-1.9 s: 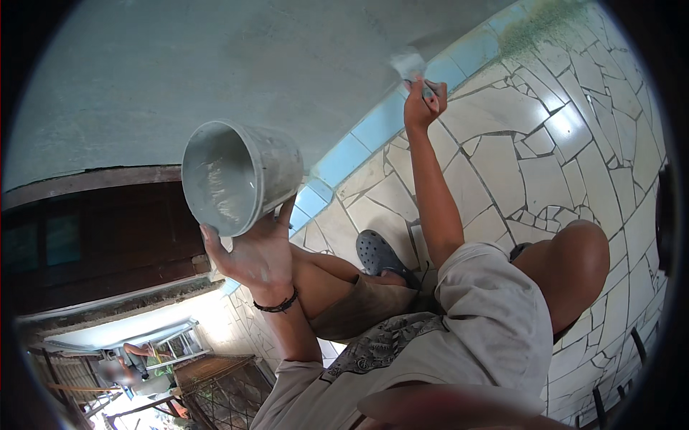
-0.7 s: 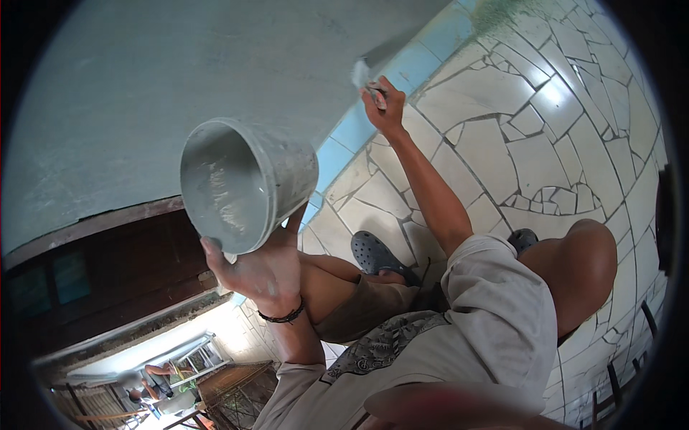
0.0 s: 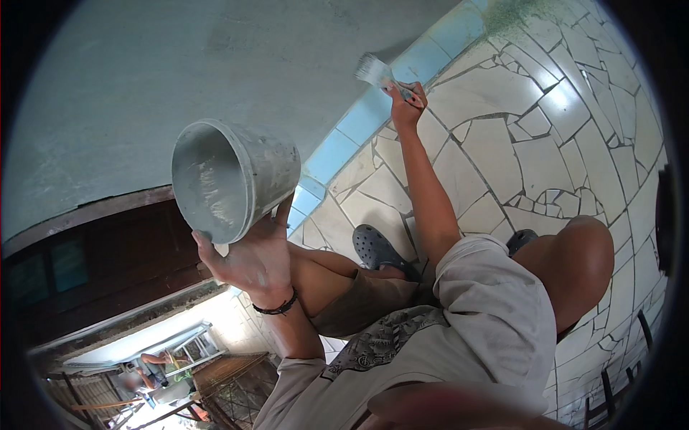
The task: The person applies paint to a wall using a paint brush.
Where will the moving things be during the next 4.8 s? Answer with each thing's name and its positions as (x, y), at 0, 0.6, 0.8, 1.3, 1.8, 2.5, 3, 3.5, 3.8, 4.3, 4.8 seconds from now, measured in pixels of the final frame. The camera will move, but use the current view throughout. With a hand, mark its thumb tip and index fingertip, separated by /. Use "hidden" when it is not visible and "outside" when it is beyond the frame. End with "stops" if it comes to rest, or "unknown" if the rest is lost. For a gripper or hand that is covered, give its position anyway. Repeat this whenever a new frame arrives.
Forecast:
small gray plastic paint bucket: (234, 180) (223, 199) (235, 179) (236, 170) (218, 190) (210, 191) (214, 186) (253, 140) (282, 130) (308, 145) (307, 162)
paint brush with orange handle: (388, 80) (309, 51) (292, 48) (353, 94) (283, 71) (373, 84) outside (384, 51) (405, 40) (395, 115) (331, 176)
left hand: (190, 240)/(209, 180) (187, 255)/(200, 197) (193, 236)/(210, 178) (193, 232)/(215, 172) (188, 255)/(206, 193) (187, 254)/(203, 197) (187, 247)/(203, 188) (215, 197)/(239, 149) (245, 180)/(255, 140) (292, 185)/(243, 139) (311, 193)/(259, 137)
right hand: (385, 84)/(394, 91) (310, 55)/(323, 59) (302, 56)/(316, 59) (356, 101)/(366, 107) (289, 72)/(302, 76) (373, 85)/(383, 90) outside (394, 53)/(405, 60) (414, 47)/(431, 54) (436, 127)/(472, 95) (344, 165)/(335, 163)

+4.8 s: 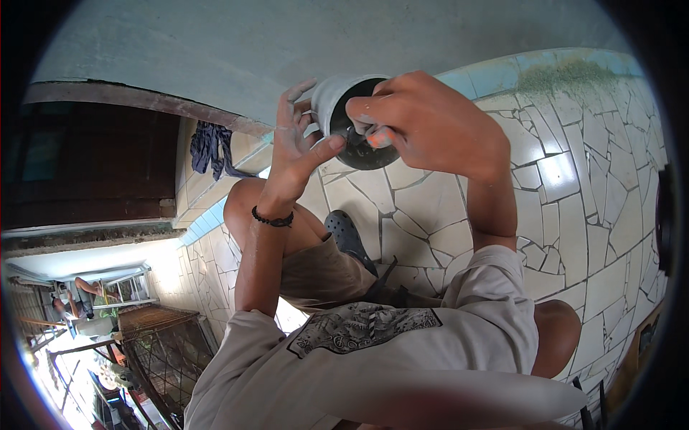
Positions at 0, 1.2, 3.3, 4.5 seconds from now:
small gray plastic paint bucket: (347, 116) (318, 85) (257, 90) (231, 100)
paint brush with orange handle: (368, 133) (416, 61) (393, 39) outside
left hand: (345, 140)/(309, 80) (287, 106)/(266, 91) (221, 133)/(235, 107) (199, 143)/(214, 115)
right hand: (383, 129)/(378, 123) (440, 61)/(447, 64) (395, 40)/(403, 50) outside

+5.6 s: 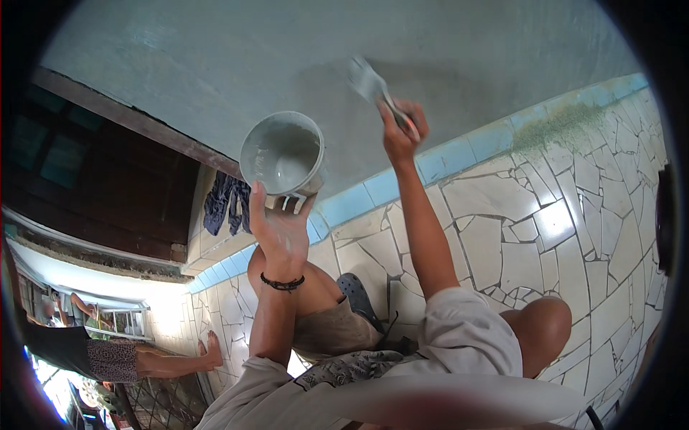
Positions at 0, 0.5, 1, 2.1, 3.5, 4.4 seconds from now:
small gray plastic paint bucket: (283, 154) (282, 157) (274, 158) (319, 142) (268, 161) hidden
paint brush with orange handle: (379, 94) (373, 59) (420, 142) (447, 111) (385, 120) (376, 120)
left hand: (258, 184)/(271, 167) (251, 189)/(263, 169) (244, 190)/(257, 171) (283, 168)/(294, 154) (235, 190)/(252, 168) unknown
right hand: (386, 106)/(395, 108) (377, 67)/(383, 61) (423, 144)/(429, 149) (448, 108)/(456, 121) (389, 126)/(396, 132) (384, 131)/(388, 129)

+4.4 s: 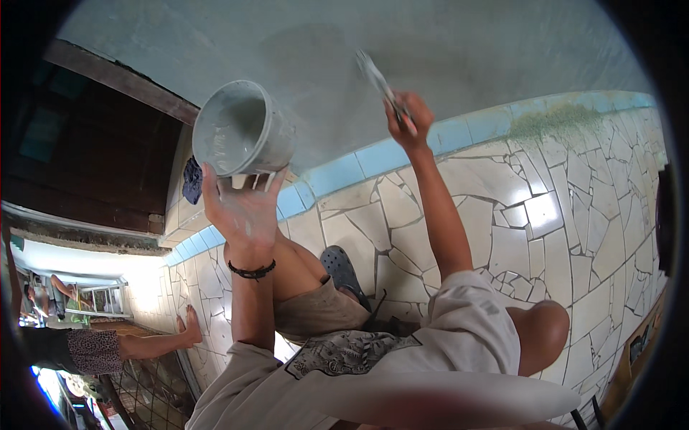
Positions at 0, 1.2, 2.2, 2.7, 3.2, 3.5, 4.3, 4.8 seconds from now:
small gray plastic paint bucket: hidden (287, 119) (327, 108) (352, 109) (309, 114) (278, 114) (315, 97) (301, 99)
paint brush with orange handle: (384, 88) (480, 118) (479, 96) (466, 69) (451, 70) outside outside outside
right hand: (391, 100)/(396, 98) (480, 113)/(484, 126) (479, 94)/(483, 107) (477, 79)/(481, 94) (461, 73)/(464, 85) outside outside outside

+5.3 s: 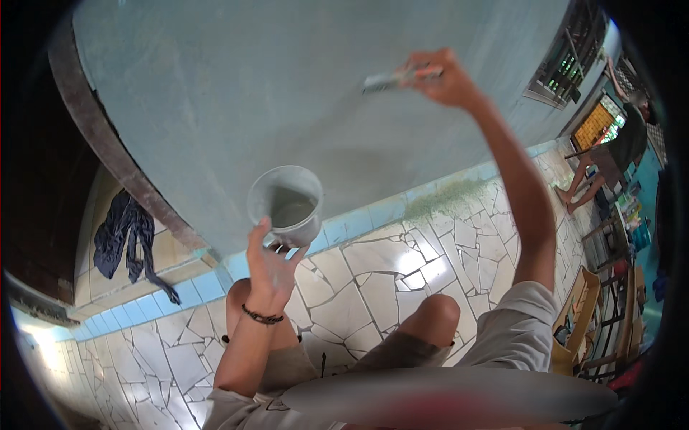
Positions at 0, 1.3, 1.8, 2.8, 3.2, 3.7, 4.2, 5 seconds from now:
small gray plastic paint bucket: (286, 205) (249, 209) (229, 211) (208, 218) (197, 224) (188, 226) (193, 226) (197, 222)
paint brush with orange handle: (399, 78) outside (335, 130) (275, 140) outside outside (261, 26) (268, 181)
left hand: (263, 222)/(269, 216) (226, 225)/(237, 222) (205, 229)/(218, 223) (185, 240)/(202, 229) (173, 246)/(192, 234) (163, 252)/(185, 236) (167, 252)/(187, 237) (165, 253)/(184, 231)
right hand: (407, 83)/(401, 71) outside (345, 156)/(343, 155) (293, 169)/(292, 166) outside (273, 23)/(269, 19) (269, 28)/(275, 18) (279, 187)/(281, 175)

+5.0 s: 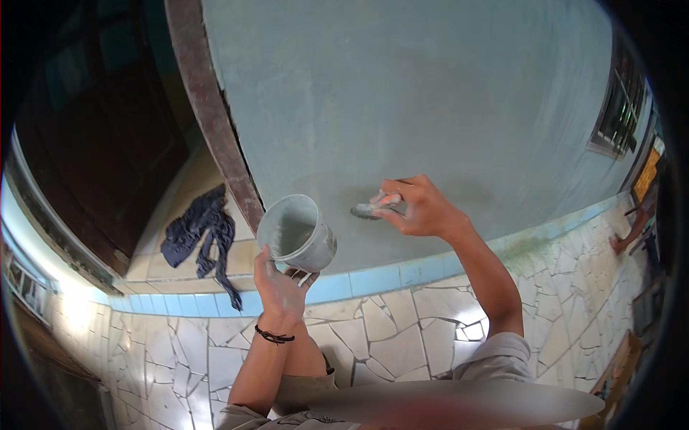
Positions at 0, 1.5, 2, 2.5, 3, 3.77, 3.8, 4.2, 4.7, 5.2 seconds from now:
small gray plastic paint bucket: (296, 232) (416, 279) (413, 272) (419, 266) (434, 239) (434, 249) stops
paint brush with orange handle: (374, 206) (556, 226) (536, 231) (516, 229) (521, 211) (520, 201) (519, 201) (522, 200) (518, 208) (512, 205)
left hand: (263, 250)/(278, 238) (413, 255)/(414, 260) (401, 262)/(405, 261) (405, 253)/(406, 254) (418, 229)/(416, 232) (419, 238)/(418, 238) stops
right hand: (382, 214)/(386, 203) (554, 225)/(564, 221) (532, 232)/(545, 225) (515, 235)/(525, 226) (523, 214)/(533, 209) (524, 206)/(533, 200) (524, 205)/(533, 199) (523, 207)/(535, 201) (517, 213)/(527, 205) (511, 209)/(521, 203)

